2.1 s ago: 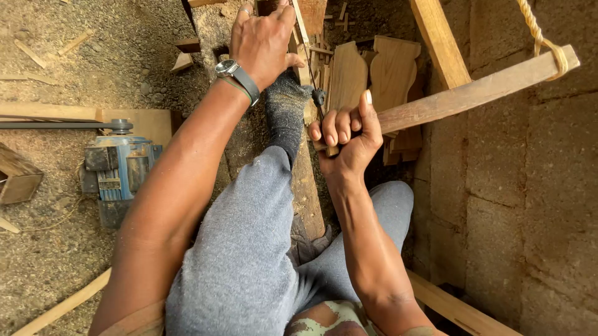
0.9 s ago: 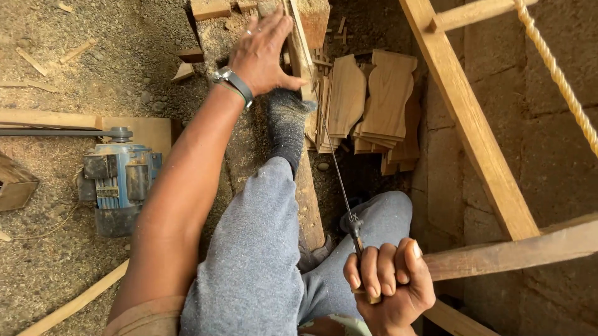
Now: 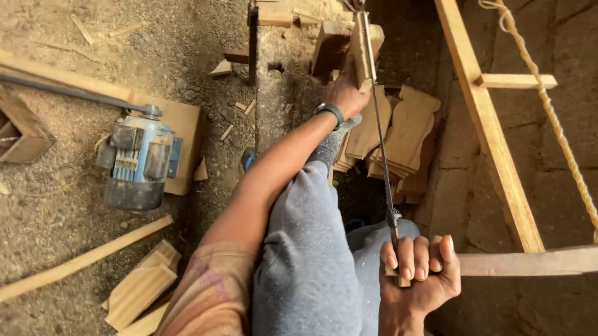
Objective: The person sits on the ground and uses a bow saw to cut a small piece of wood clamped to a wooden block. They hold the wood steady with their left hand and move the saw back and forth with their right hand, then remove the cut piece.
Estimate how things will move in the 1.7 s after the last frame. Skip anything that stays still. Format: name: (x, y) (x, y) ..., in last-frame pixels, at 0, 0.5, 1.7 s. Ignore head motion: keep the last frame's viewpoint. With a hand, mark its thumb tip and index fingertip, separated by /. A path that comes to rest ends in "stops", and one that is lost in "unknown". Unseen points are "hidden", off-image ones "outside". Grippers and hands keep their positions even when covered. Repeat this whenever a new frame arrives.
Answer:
wooden bow saw: (484, 107) (512, 114) (511, 98)
small shaped wooden board: (362, 51) (359, 58) (361, 65)
left hand: (369, 84)/(350, 47) (365, 84)/(347, 47) (358, 97)/(362, 28)
right hand: (445, 238)/(434, 272) (452, 230)/(437, 265) (450, 199)/(439, 234)

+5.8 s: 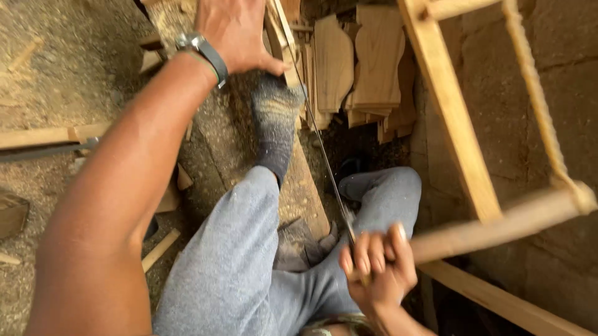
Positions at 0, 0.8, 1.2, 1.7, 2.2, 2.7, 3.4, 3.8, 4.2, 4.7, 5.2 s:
wooden bow saw: (443, 79) (419, 42) (434, 56) outside (433, 69) outside (437, 43) outside outside outside outside
small shaped wooden board: (281, 42) (280, 32) (279, 27) (280, 19) (279, 19) (270, 3) (272, 7) (278, 10) (267, 22) (277, 34) (267, 5)
left hand: (293, 71)/outside (294, 76)/outside (292, 76)/outside (292, 75)/outside (295, 76)/outside (307, 65)/(263, 16) (303, 58)/(260, 9) (308, 59)/(267, 9) (296, 79)/(262, 42) (308, 54)/(272, 31) (306, 16)/outside
right hand: (395, 221)/(383, 259) (380, 158)/(374, 201) (381, 190)/(369, 228) (363, 121)/(353, 156) (395, 248)/(388, 276) (351, 112)/(346, 139) (402, 258)/(393, 267) (361, 77)/(353, 119) (345, 53)/(341, 97) outside outside

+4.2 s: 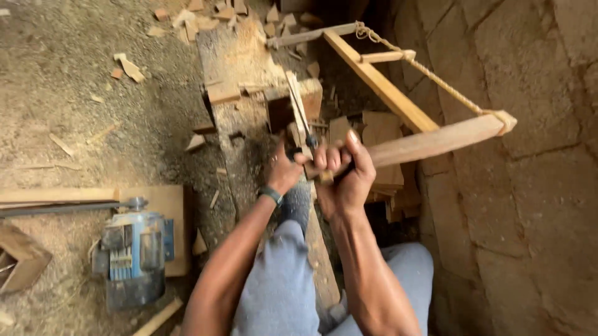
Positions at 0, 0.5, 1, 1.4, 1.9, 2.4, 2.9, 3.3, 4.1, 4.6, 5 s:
wooden bow saw: (374, 79) (357, 23) (329, 7) (424, 50) (433, 94) (404, 142) (404, 160) (385, 170) (482, 218) (464, 150) (432, 150)
small shaped wooden board: (297, 112) (303, 120) (299, 102) (307, 120) (310, 140) (305, 122) (301, 110) (296, 109) (305, 112) (300, 114) (300, 112)
left hand: (314, 150)/(292, 124) (324, 134)/(299, 118) (325, 110)/(290, 90) (300, 106)/(301, 97) (314, 111)/(304, 120) (305, 99)/(305, 104) (317, 138)/(281, 102) (317, 140)/(306, 137) (317, 142)/(294, 109) (313, 140)/(289, 109) (316, 136)/(290, 110)
right hand: (350, 131)/(346, 158) (285, 75)/(308, 65) outside outside/(475, 9) (485, 124)/(472, 114) (458, 190)/(454, 189) (428, 230)/(430, 225) (421, 227)/(424, 217) outside (427, 295)/(426, 306) (401, 282)/(402, 293)

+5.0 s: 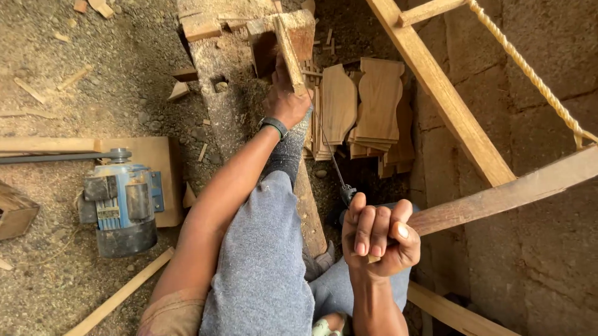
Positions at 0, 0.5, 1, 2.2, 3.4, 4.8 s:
wooden bow saw: (435, 84) (425, 102) (380, 50) (410, 72) (410, 103) (382, 55)
small shaped wooden board: (289, 56) (292, 58) (294, 59) (294, 61) (296, 72) (290, 62)
left hand: (308, 84)/(277, 53) (311, 87)/(278, 53) (316, 89)/(278, 52) (304, 102)/(282, 29) (303, 105)/(284, 32) (301, 110)/(279, 42)
right hand: (393, 231)/(393, 241) (408, 230)/(394, 252) (347, 113)/(338, 152) (363, 146)/(354, 172) (376, 217)/(372, 252) (355, 132)/(351, 170)

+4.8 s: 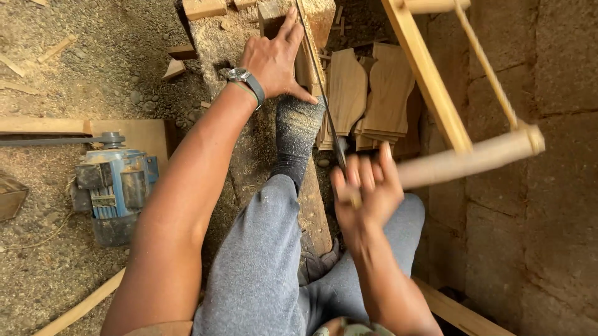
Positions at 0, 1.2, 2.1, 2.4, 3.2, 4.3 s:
wooden bow saw: (425, 65) (444, 108) (453, 130) (433, 58) (436, 59) (449, 121)
left hand: (318, 109)/(297, 31) (317, 109)/(301, 20) (316, 109)/(302, 16) (319, 109)/(300, 24) stops
right hand: (384, 147)/(378, 189) (396, 207)/(389, 249) (403, 264)/(395, 297) (368, 112)/(360, 141) (373, 121)/(362, 149) (403, 261)/(396, 294)

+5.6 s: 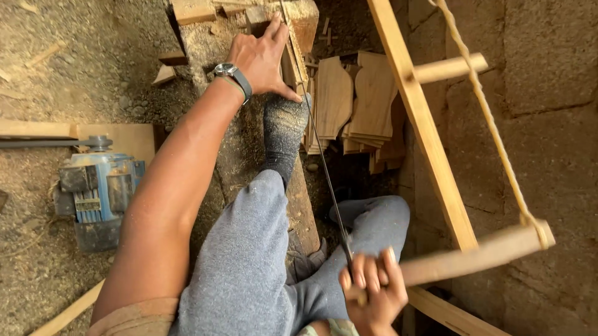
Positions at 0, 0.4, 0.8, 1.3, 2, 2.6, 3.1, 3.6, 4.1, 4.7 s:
wooden bow saw: (419, 107) (396, 46) (422, 108) (409, 78) (382, 4) outside outside (376, 17) (389, 39) (423, 93)
small shaped wooden board: (293, 56) (295, 46) (293, 52) (293, 55) (294, 47) (287, 50) (288, 45) (296, 51) (291, 46) (293, 46)
left hand: (302, 104)/(283, 23) (306, 104)/(286, 22) (304, 104)/(287, 21) (304, 106)/(287, 19) (323, 100)/(289, 92) (308, 84)/(292, 74) (313, 86)/(291, 59) (317, 90)/(295, 81) (311, 89)/(281, 43) (312, 87)/(282, 40)
right hand: (384, 242)/(380, 275) (354, 119)/(349, 151) (386, 250)/(381, 280) (370, 187)/(366, 222) (351, 116)/(347, 135) (345, 115)/(344, 140) (348, 101)/(346, 130) (350, 142)/(348, 167) (364, 149)/(359, 184) (388, 234)/(380, 267)

